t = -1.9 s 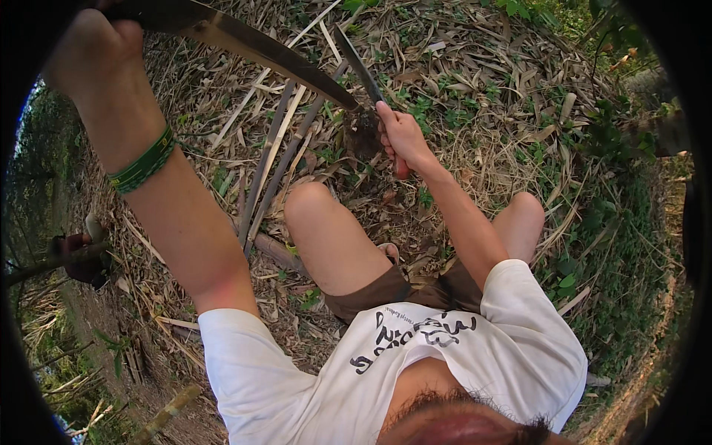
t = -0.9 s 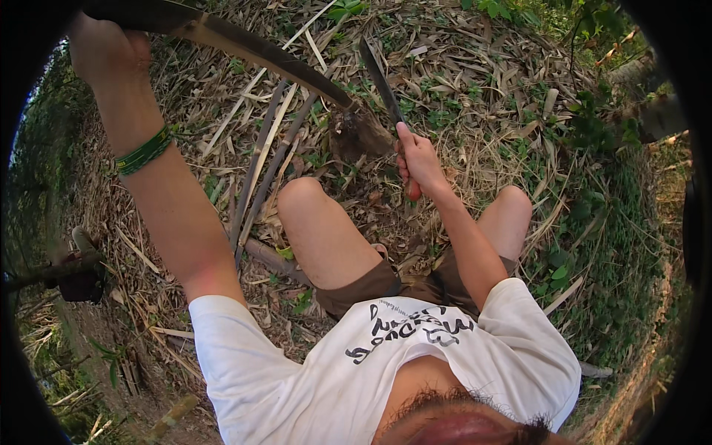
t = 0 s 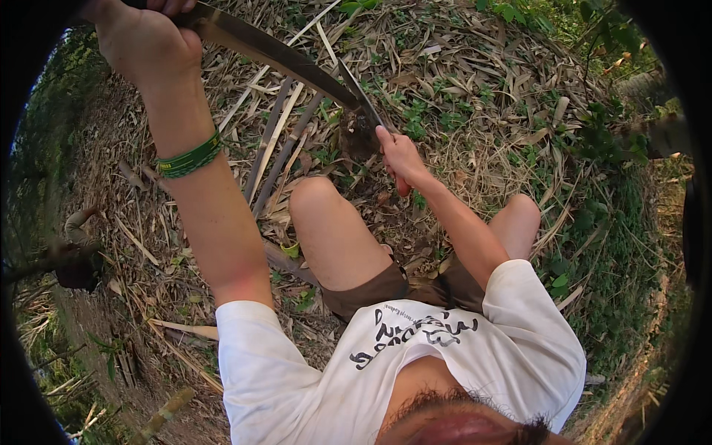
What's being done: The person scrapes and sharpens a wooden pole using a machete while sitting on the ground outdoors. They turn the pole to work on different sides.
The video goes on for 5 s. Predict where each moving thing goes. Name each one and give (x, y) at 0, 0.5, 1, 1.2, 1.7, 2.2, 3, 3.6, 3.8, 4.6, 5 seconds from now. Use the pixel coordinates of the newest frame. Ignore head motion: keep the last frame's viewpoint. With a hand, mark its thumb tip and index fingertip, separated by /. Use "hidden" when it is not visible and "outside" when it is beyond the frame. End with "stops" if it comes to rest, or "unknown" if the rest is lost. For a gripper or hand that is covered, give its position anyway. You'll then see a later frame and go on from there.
dark split bamboo pole: (211, 24) (232, 18) (218, 16) (219, 17) (208, 31) (205, 30) (224, 23) (234, 20) (225, 37) (238, 43) (231, 26)
machete with red-brown handle: (373, 117) (368, 131) (387, 117) (388, 102) (394, 134) (395, 124) (424, 96) (398, 115) (412, 67) (366, 130) (403, 117)
right hand: (381, 126)/(386, 153) (376, 134)/(382, 155) (390, 126)/(393, 150) (395, 113)/(401, 138) (392, 142)/(395, 162) (400, 136)/(403, 159) (429, 112)/(426, 139) (409, 122)/(408, 150) (413, 86)/(403, 118) (376, 142)/(381, 167) (409, 130)/(409, 154)

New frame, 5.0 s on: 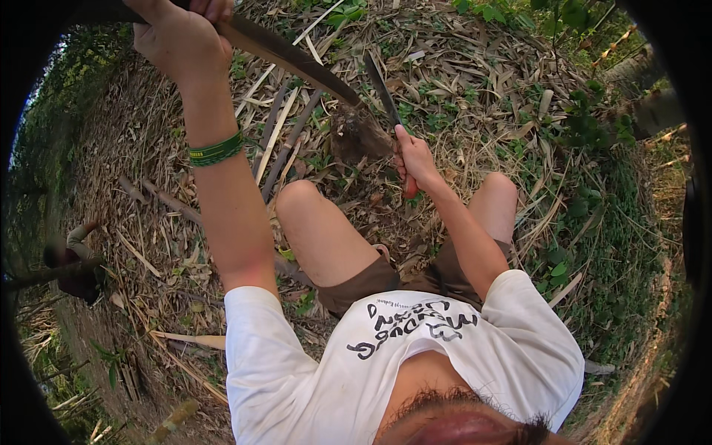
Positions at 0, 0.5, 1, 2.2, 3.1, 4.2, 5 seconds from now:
dark split bamboo pole: (239, 32) (249, 28) (230, 32) (230, 31) (229, 44) (245, 45) (262, 46)
machete with red-brown handle: (394, 116) (397, 123) (387, 115) (375, 91) (370, 133) (407, 127) (369, 118)
left hand: (128, 2)/(179, 0) outside (135, 15)/(178, 9) (130, 12)/(183, 3) (134, 7)/(178, 10) (181, 46)/(242, 30) (195, 39)/(243, 38)
right hand: (400, 128)/(401, 151) (405, 135)/(405, 159) (397, 129)/(400, 153) (384, 102)/(383, 127) (373, 136)/(376, 157) (414, 143)/(409, 164) (376, 123)/(374, 144)

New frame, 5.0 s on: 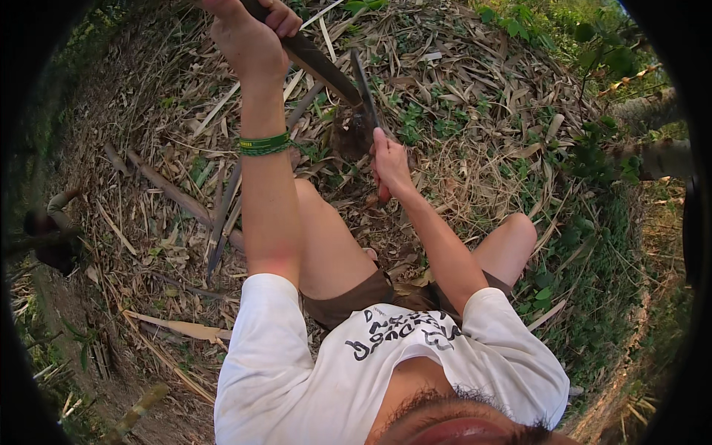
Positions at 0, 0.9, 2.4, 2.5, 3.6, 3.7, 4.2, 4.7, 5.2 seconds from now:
dark split bamboo pole: (267, 19) (223, 26) (265, 18) (268, 14) (269, 7) (258, 15) (258, 18) (265, 28) (264, 23)
machete with red-brown handle: (373, 117) (421, 61) (393, 92) (397, 93) (393, 136) (394, 123) (398, 122) (391, 109) (402, 115)
left hand: (186, 2)/(244, 7) (164, 20)/(219, 19) (201, 16)/(259, 13) (201, 17)/(259, 13) (205, 15)/(292, 7) (196, 33)/(284, 20) (190, 40)/(281, 23) (191, 44)/(291, 31) (191, 43)/(290, 28)
right hand: (381, 124)/(374, 145) (415, 84)/(393, 109) (404, 109)/(397, 136) (406, 108)/(399, 136) (394, 149)/(393, 169) (401, 134)/(392, 158) (407, 131)/(398, 157) (400, 124)/(393, 153) (408, 128)/(399, 155)

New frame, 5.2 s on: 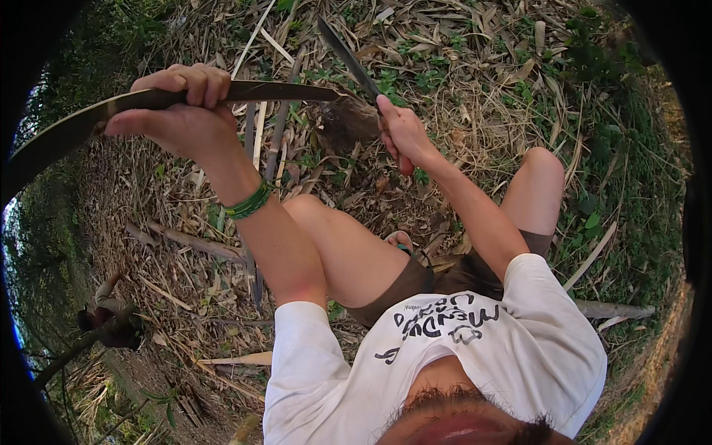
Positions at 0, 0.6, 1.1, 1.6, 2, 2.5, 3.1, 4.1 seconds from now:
dark split bamboo pole: (150, 99) (142, 98) (142, 98) (141, 91) (144, 79) (80, 142) (122, 83) (124, 98)
machete with red-brown handle: (370, 88) (375, 42) (370, 50) (386, 53) (365, 72) (392, 114) (396, 119) (334, 81)
left hand: (103, 160)/(177, 84) (98, 156)/(171, 84) (100, 154)/(178, 84) (93, 148)/(177, 75) (96, 129)/(177, 63) (47, 251)/(109, 105) (80, 141)/(168, 63) (89, 156)/(158, 84)
right hand: (382, 99)/(385, 131) (388, 58)/(379, 102) (380, 66)/(365, 107) (396, 78)/(377, 117) (379, 86)/(372, 121) (403, 132)/(398, 159) (410, 135)/(402, 163) (345, 89)/(352, 121)

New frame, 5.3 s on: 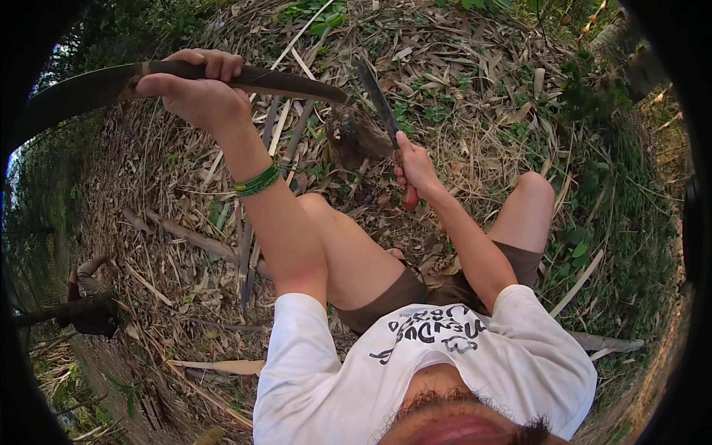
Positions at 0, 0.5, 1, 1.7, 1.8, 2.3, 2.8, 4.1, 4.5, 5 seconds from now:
dark split bamboo pole: (156, 70) (188, 42) (188, 42) (169, 76) (167, 74) (174, 68) (187, 52) (153, 131) (234, 180) (240, 124)
machete with red-brown handle: (390, 123) (379, 99) (373, 119) (346, 63) (359, 63) (366, 74) (362, 88) (369, 127) (441, 85) (491, 108)
left hand: (129, 106)/(200, 61) (166, 62)/(228, 42) (165, 66)/(227, 43) (147, 109)/(209, 72) (146, 108)/(209, 70) (151, 103)/(217, 65) (166, 82)/(235, 52) (141, 155)/(181, 113) (198, 220)/(225, 175) (267, 131)/(321, 96)
right hand: (400, 132)/(397, 157) (388, 112)/(389, 137) (377, 126)/(381, 146) (350, 77)/(351, 103) (357, 84)/(356, 105) (361, 93)/(361, 117) (364, 106)/(365, 125) (358, 146)/(366, 156) (407, 84)/(412, 92) (470, 94)/(468, 106)

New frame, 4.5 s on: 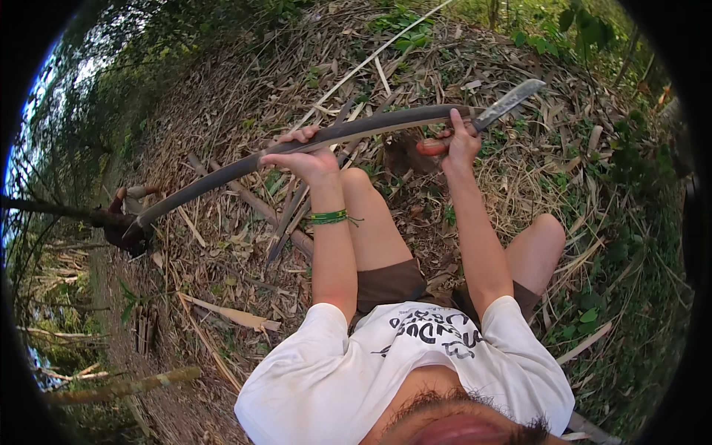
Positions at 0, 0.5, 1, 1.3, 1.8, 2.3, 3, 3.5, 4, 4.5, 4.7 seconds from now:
dark split bamboo pole: (295, 146) (312, 106) (240, 66) (262, 52) (280, 34) (275, 57) (276, 67) (280, 64) (288, 44) stops
machete with red-brown handle: (485, 118) (530, 150) (453, 144) (446, 160) (424, 124) (407, 81) (403, 130) (410, 146) (423, 106) (422, 124) (437, 101)
left hand: (257, 167)/(289, 140) (327, 115)/(373, 101) (216, 91)/(285, 66) (243, 66)/(297, 55) (266, 46)/(313, 38) (251, 67)/(292, 67) (251, 80)/(297, 78) (256, 74)/(303, 73) (267, 58)/(317, 57) stops
right hand: (455, 110)/(459, 119) (512, 133)/(509, 143) (437, 156)/(441, 161) (433, 176)/(441, 186) (416, 144)/(418, 153) (408, 90)/(402, 115) (407, 134)/(412, 154) (409, 153)/(412, 174) (426, 117)/(427, 144) (425, 138)/(426, 162) (429, 113)/(425, 134)

